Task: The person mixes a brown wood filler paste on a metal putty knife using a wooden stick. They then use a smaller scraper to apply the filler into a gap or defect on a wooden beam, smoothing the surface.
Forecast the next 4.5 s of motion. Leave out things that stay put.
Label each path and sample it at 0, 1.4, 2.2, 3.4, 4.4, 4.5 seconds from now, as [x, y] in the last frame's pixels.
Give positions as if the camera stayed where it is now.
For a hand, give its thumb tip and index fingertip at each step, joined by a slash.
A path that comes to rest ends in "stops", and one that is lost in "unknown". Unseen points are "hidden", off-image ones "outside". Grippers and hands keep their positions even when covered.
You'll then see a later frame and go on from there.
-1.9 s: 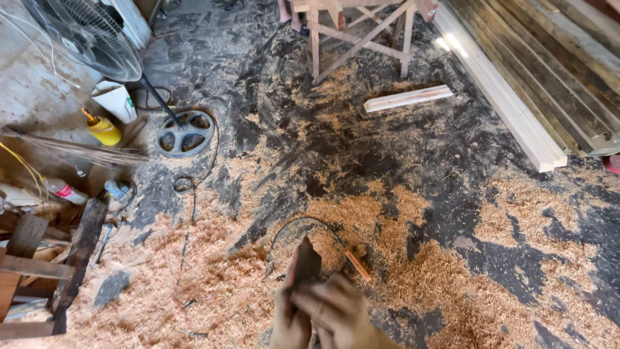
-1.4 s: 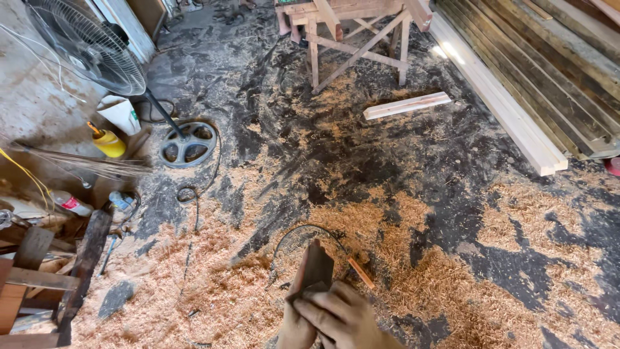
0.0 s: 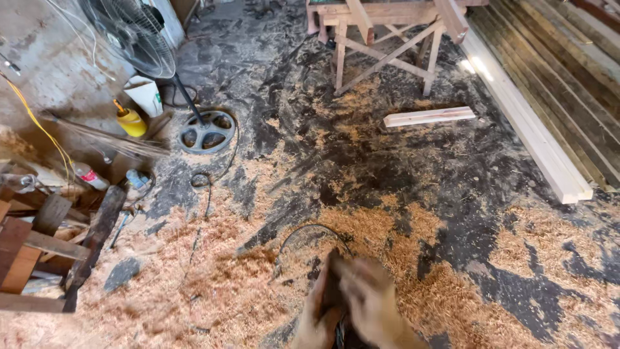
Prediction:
dark metal scraper blade: [331, 283] [326, 317] [339, 308] [334, 300] [348, 325] [357, 331]
dark metal scraper blade: hidden [380, 281] hidden [377, 250] [386, 277] [386, 270]
left hand: [335, 305]/[333, 260] [308, 291]/[335, 283] [344, 335]/[344, 274] [336, 322]/[327, 271] outside/[350, 301] outside/[358, 306]
right hand: [340, 295]/[327, 281] [377, 284]/[374, 274] [356, 315]/[340, 297] [373, 249]/[371, 236] [398, 254]/[397, 254] [395, 247]/[394, 248]

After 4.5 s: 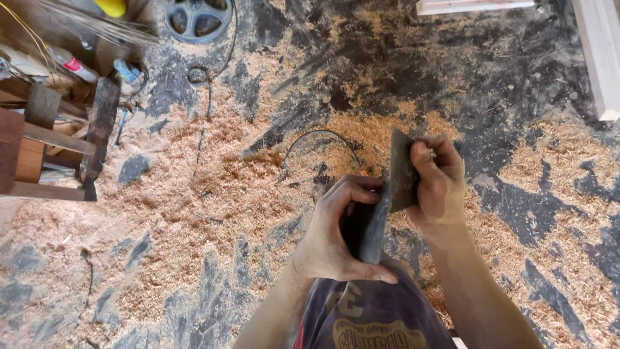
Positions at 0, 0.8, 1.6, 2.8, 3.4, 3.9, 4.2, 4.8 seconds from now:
dark metal scraper blade: [369, 227] [382, 248] [382, 238] [381, 227] [380, 226] [347, 222] [341, 217] [308, 176]
dark metal scraper blade: [404, 172] [459, 219] [469, 230] hidden hidden hidden hidden [371, 169]
left hand: [393, 282]/[372, 203] [381, 286]/[374, 227] [379, 279]/[377, 218] [389, 244]/[399, 221] [363, 251]/[387, 195] [341, 245]/[346, 189] [333, 234]/[334, 199] [300, 185]/[324, 157]
right hand: [419, 147]/[417, 149] [450, 199]/[453, 179] [462, 221]/[472, 200] [388, 251]/[373, 232] [392, 244]/[385, 233] [374, 229]/[359, 213] [396, 186]/[388, 171] [369, 169]/[364, 155]

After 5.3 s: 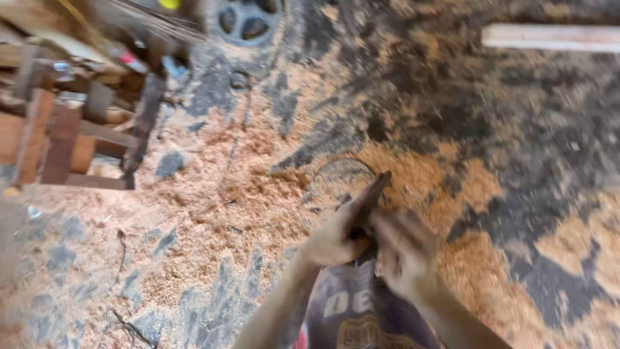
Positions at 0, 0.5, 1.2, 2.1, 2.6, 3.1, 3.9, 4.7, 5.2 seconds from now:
dark metal scraper blade: [364, 211] [330, 189] [146, 289] outside outside outside outside outside hidden
dark metal scraper blade: [356, 204] [331, 147] [146, 274] outside outside outside outside outside hidden
left hand: [366, 236]/[378, 175] [322, 227]/[310, 171] [96, 324]/[100, 298] outside outside outside outside outside outside
right hand: [383, 224]/[374, 209] [342, 142]/[339, 130] [173, 248]/[177, 243] outside outside outside outside outside unknown

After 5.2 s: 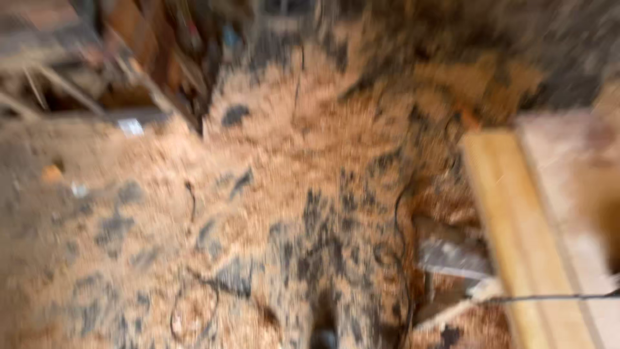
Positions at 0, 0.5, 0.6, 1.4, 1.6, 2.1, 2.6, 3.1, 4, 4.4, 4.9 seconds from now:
left hand: [354, 332]/[349, 327] outside outside outside outside outside outside outside outside outside outside

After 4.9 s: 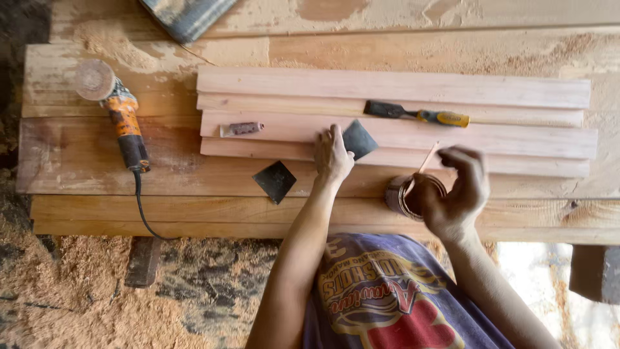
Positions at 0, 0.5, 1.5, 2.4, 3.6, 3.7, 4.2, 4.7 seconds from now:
dark metal scraper blade: [357, 141] [352, 206] [301, 169] [322, 159] [335, 148] [335, 147] [310, 151] [313, 166]
flat wooden stick: [424, 165] [424, 165] [424, 165] [357, 167] [383, 179] [387, 181] [404, 191] [424, 193]
left hand: [356, 148]/[343, 125] [351, 196]/[358, 175] [278, 171]/[285, 166] [314, 155]/[314, 148] [329, 142]/[338, 141] [329, 142]/[336, 140] [297, 145]/[297, 144] [304, 161]/[303, 160]
right hand: [419, 172]/[441, 152] [380, 187]/[380, 184] [434, 245]/[457, 207] [359, 165]/[359, 156] [392, 177]/[393, 180] [397, 179]/[399, 181] [420, 192]/[426, 184] [451, 198]/[458, 193]

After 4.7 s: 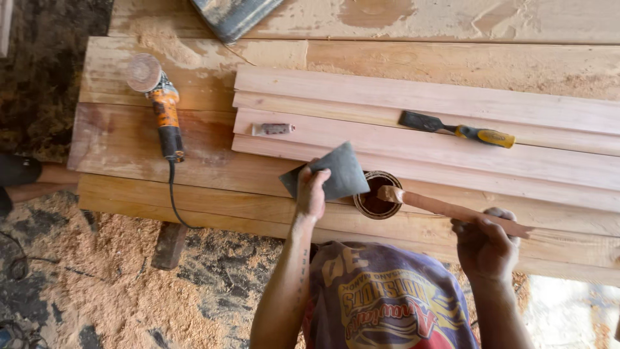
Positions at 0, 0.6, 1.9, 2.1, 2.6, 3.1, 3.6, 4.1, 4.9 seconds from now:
dark metal scraper blade: [340, 173] [378, 194] [370, 197] [368, 198] [364, 194] [358, 193] [321, 162] [348, 159] [320, 165]
flat wooden stick: [455, 212] [453, 207] [444, 212] [456, 210] [457, 217] [450, 213] [473, 215] [397, 202] [432, 206]
left hand: [331, 164]/[331, 164] [358, 185]/[362, 174] [345, 183]/[350, 168] [343, 182]/[348, 166] [339, 177]/[344, 164] [329, 176]/[332, 167] [295, 163]/[304, 153] [327, 153]/[333, 143] [302, 160]/[304, 148]
right hand: [484, 220]/[492, 215] [483, 218]/[491, 218] [473, 225]/[489, 219] [491, 231]/[503, 232] [520, 255]/[509, 242] [497, 253]/[494, 245] [498, 221]/[492, 220] [397, 198]/[400, 202] [460, 204]/[459, 209]

